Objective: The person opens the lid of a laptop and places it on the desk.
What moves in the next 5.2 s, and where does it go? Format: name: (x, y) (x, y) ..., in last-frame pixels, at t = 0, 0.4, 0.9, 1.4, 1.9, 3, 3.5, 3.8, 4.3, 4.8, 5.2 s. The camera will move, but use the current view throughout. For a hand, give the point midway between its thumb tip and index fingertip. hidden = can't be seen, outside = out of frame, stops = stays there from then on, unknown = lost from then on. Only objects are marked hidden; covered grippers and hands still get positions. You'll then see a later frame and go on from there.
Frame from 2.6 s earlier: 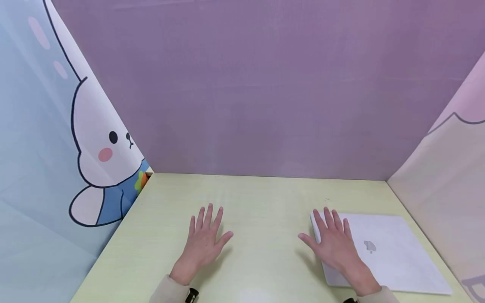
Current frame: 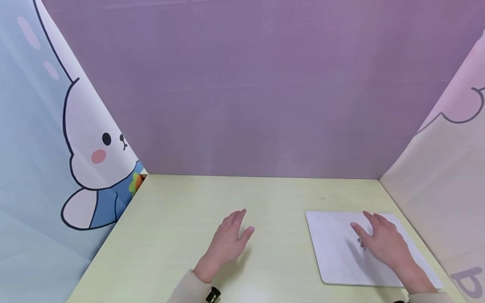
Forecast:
left hand: (248, 219) (253, 221) (258, 226) (261, 225) (266, 226) (276, 225) (283, 223) (286, 222) (295, 222) (299, 225) (304, 229)
right hand: (359, 219) (367, 220) (373, 223) (380, 226) (387, 230) (398, 238) stops

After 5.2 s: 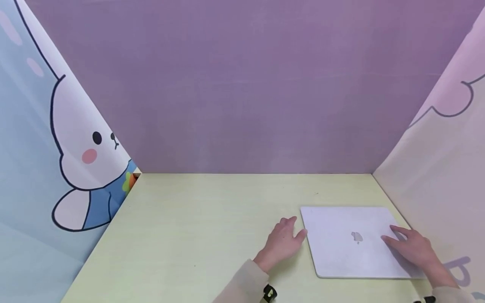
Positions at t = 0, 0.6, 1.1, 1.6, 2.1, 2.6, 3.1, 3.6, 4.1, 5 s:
silver Apple laptop: (358, 240) (358, 240) (357, 240) (358, 239) (357, 239) (353, 239) (348, 239) (345, 238) (341, 238) (335, 236)
left hand: (299, 224) (307, 227) (314, 231) (316, 241) (316, 243) (313, 244) (308, 244) (304, 244) (302, 244) (294, 240)
right hand: (390, 231) (389, 230) (389, 231) (389, 232) (388, 233) (384, 234) (379, 234) (376, 233) (373, 233) (366, 231)

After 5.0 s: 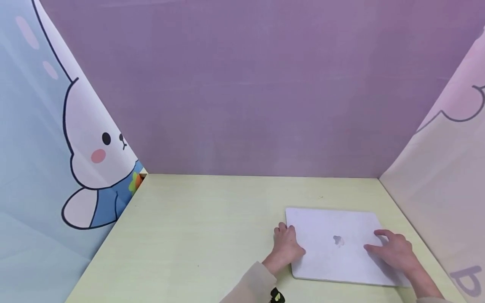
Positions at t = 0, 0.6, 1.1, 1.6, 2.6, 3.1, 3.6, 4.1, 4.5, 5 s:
silver Apple laptop: (339, 242) (332, 242) (328, 242) (322, 241) (312, 241) (307, 239) (301, 238) (294, 238) (290, 237) (284, 237)
left hand: (298, 246) (291, 245) (285, 244) (280, 242) (269, 239) (265, 238) (259, 238) (253, 236) (248, 234) (243, 234)
right hand: (371, 239) (364, 238) (359, 238) (353, 238) (343, 237) (338, 236) (332, 236) (326, 236) (320, 235) (315, 236)

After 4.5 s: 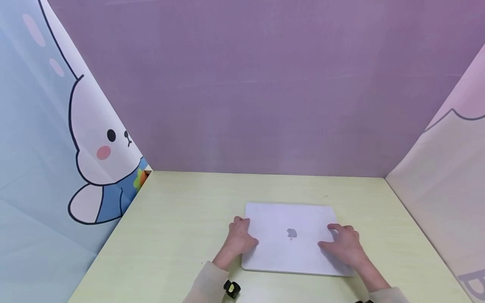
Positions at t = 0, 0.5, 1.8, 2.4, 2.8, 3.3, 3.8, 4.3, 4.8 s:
silver Apple laptop: (293, 237) (287, 236) (273, 239) stops
left hand: (251, 232) (245, 232) (232, 233) (231, 233) (232, 235) (231, 240) (231, 249) (227, 254) (228, 254)
right hand: (324, 235) (318, 236) (305, 240) (305, 240) (304, 244) (289, 250) (276, 260) (273, 264) (275, 266)

